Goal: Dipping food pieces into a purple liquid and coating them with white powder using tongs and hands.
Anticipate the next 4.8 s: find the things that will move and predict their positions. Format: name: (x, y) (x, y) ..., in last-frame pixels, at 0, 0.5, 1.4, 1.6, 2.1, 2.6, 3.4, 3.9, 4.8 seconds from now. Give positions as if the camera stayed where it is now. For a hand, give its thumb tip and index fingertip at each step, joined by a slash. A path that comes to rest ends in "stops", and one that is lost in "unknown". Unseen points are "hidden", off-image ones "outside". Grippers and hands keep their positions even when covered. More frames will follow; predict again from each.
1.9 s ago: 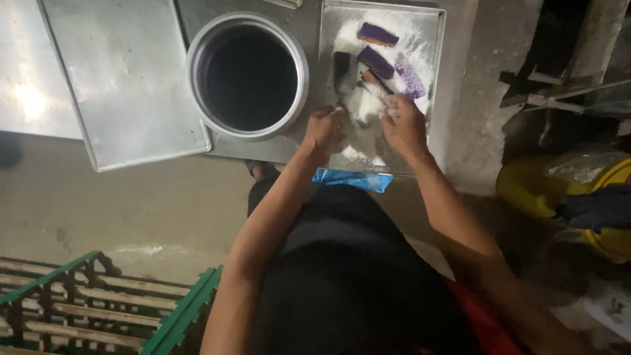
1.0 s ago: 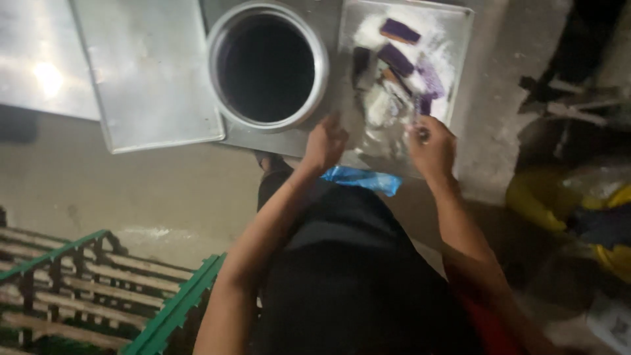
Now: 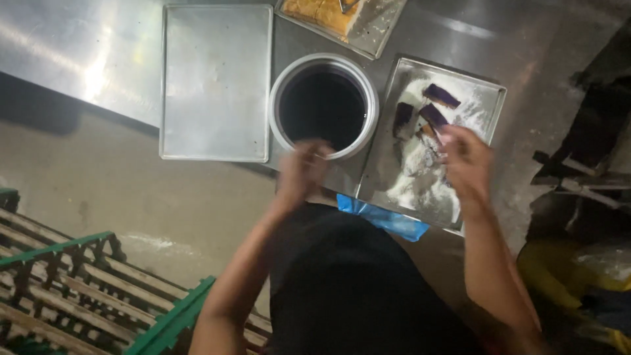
round metal pot of purple liquid: (323, 107) (335, 107) (364, 107) (364, 107) (364, 107) (364, 107) (364, 107) (364, 107) (347, 90)
flat metal baking sheet: (216, 83) (216, 83) (216, 83) (216, 83) (234, 95) (241, 102) (243, 106) (213, 111) (123, 151)
left hand: (317, 150)/(326, 153) (294, 99)/(287, 111) (246, 94)/(241, 81) (159, 143)/(165, 149) (162, 176)/(194, 176) (218, 197)/(226, 205) (225, 179)/(244, 176) (196, 192)/(214, 194) (141, 230)/(148, 212)
right hand: (444, 139)/(443, 128) (388, 119)/(394, 122) (402, 115)/(419, 107) (412, 116)/(430, 105) (451, 172)/(464, 168) (436, 195)/(464, 193) (500, 179)/(513, 179) (490, 148)/(488, 145) (393, 98)/(396, 94)

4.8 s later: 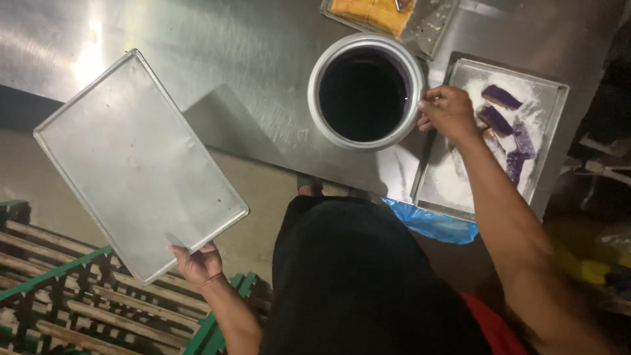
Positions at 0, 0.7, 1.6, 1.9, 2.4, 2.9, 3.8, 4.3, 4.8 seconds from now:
round metal pot of purple liquid: (367, 92) (294, 87) stops
flat metal baking sheet: (140, 166) (109, 167) (80, 171) (65, 175) (57, 177) (96, 176) (246, 94) (458, 140) (527, 175)
deep metal tray of white powder: (490, 141) (490, 141) (490, 141) (490, 141) (490, 141) (490, 141) (451, 160) (420, 139) (389, 119)
metal tray of yellow sponge cake: (392, 20) (392, 20) outside outside outside (429, 27) stops
left hand: (167, 248)/(170, 228) (149, 256)/(156, 236) (132, 263)/(142, 232) (126, 266)/(136, 234) (115, 274)/(129, 240) (129, 236)/(129, 197) (225, 223)/(244, 222) (424, 222)/(442, 223) (521, 244)/(512, 232)
right hand: (421, 102)/(423, 98) (345, 96)/(349, 94) (418, 61)/(422, 58) (416, 57)/(422, 54) (428, 45)/(432, 45) (500, 239)/(496, 237) (429, 218)/(423, 211) (495, 241)/(469, 229) (537, 267)/(540, 255)

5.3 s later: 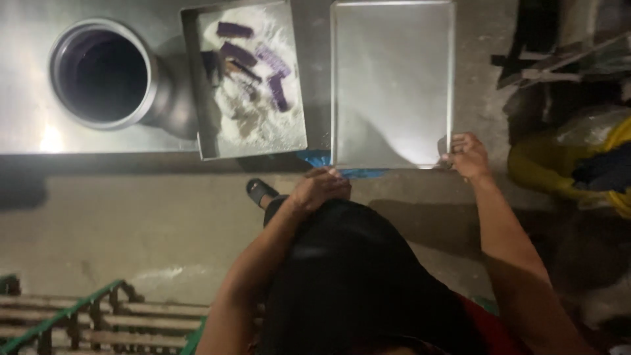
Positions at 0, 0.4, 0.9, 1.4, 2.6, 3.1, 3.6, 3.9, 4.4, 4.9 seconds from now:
flat metal baking sheet: (392, 84) (394, 83) (395, 76) (389, 71) stops
purple-dipped cake piece: (278, 93) (278, 93) (278, 93) (204, 73) (212, 50) (206, 51) (208, 54) (209, 56) (211, 59) (194, 51)
left hand: (320, 173)/(329, 170) (253, 152)/(251, 154) (239, 146)/(237, 150) (207, 99)/(203, 100) (223, 116)/(222, 111) (210, 97)/(212, 98) (210, 100)/(211, 104) (220, 90)/(215, 89) (234, 102)/(215, 76) (237, 117)/(206, 82)
right hand: (444, 157)/(450, 141) (442, 154)/(453, 131) (441, 144)/(457, 130) (269, 101)/(279, 73) (261, 85)/(278, 68) (261, 81)/(262, 60) (261, 85)/(277, 71) (260, 93)/(270, 71) (264, 97)/(272, 64) (260, 98)/(267, 64)

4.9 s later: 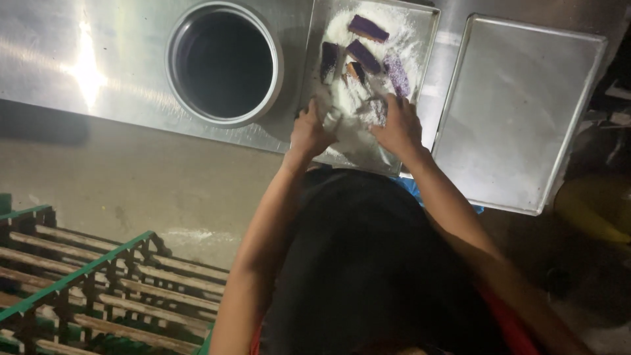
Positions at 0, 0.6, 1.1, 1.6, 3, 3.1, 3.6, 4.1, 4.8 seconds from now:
purple-dipped cake piece: (376, 111) (368, 115) (376, 118) (379, 120) (493, 69) (485, 69) (491, 68) (497, 51) (497, 51)
purple-dipped cake piece: (330, 118) (328, 121) (323, 118) (320, 120) (474, 62) (474, 61) (475, 63) (480, 50) (480, 50)
left hand: (337, 138)/(313, 96) (332, 132)/(329, 114) (332, 121)/(313, 98) (327, 122)/(310, 105) (495, 55)/(477, 45) (496, 53)/(476, 42) (476, 76)/(498, 38) (456, 103)/(479, 54) (336, 125)/(331, 121)
right hand: (371, 128)/(389, 94) (360, 129)/(364, 112) (373, 130)/(387, 107) (374, 127)/(391, 107) (507, 64)/(516, 58) (510, 57)/(512, 56) (494, 83)/(514, 53) (504, 85)/(528, 55) (367, 127)/(378, 109)

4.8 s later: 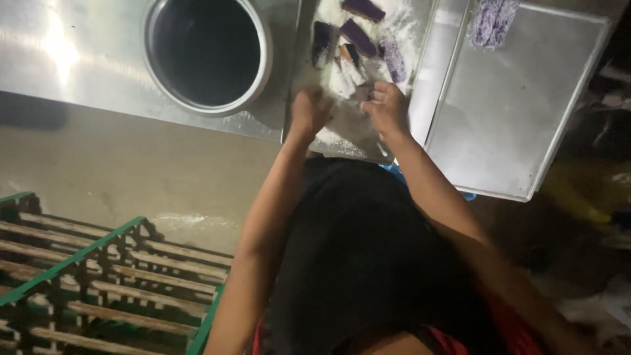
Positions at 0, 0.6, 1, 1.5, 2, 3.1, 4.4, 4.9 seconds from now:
purple-dipped cake piece: hidden hidden hidden hidden (337, 72) (326, 72) (418, 76) (568, 12)
purple-dipped cake piece: (350, 55) (350, 55) (350, 55) (362, 63) (374, 71) (371, 72) (454, 91) (566, 29)
left hand: (332, 100)/(326, 96) (322, 89)/(319, 84) (348, 80)/(345, 74) (348, 68)/(344, 73) (356, 83)/(336, 65) (331, 85)/(321, 74) (414, 86)/(410, 72) (568, 30)/(550, 9)
right hand: (364, 102)/(376, 82) (366, 90)/(382, 72) (373, 76)/(370, 79) (355, 70)/(362, 64) (375, 92)/(380, 59) (368, 86)/(380, 63) (455, 95)/(457, 87) (559, 44)/(581, 28)

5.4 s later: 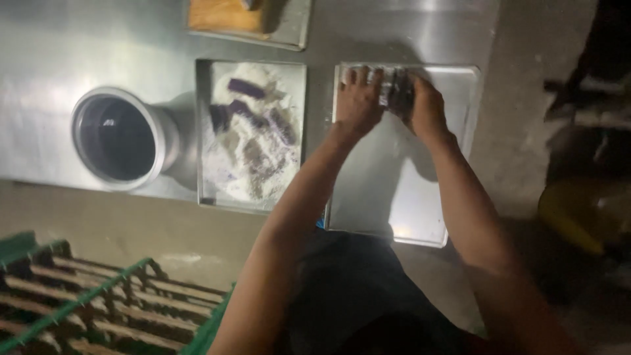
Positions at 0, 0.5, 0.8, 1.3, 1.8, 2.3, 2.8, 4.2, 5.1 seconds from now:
purple-dipped cake piece: (385, 89) (351, 92) (329, 94) stops
purple-dipped cake piece: (401, 93) (337, 94) stops
purple-dipped cake piece: (246, 112) (246, 112) (246, 112) (246, 112) (246, 112) (246, 112) (246, 112) (239, 108) (245, 126)
left hand: (387, 102)/(381, 70) (307, 104)/(292, 93) (248, 85)/(231, 75) (227, 110)/(230, 79) (197, 187)/(191, 184) (195, 186)/(190, 185) (200, 196)/(196, 191) (236, 113)/(238, 110) (229, 144)/(233, 143)
right hand: (416, 79)/(404, 80) (323, 93)/(328, 76) (266, 124)/(269, 102) (253, 126)/(244, 109) (297, 178)/(308, 166) (245, 116)/(250, 103) (222, 153)/(216, 132) (235, 113)/(234, 92) (249, 150)/(257, 131)

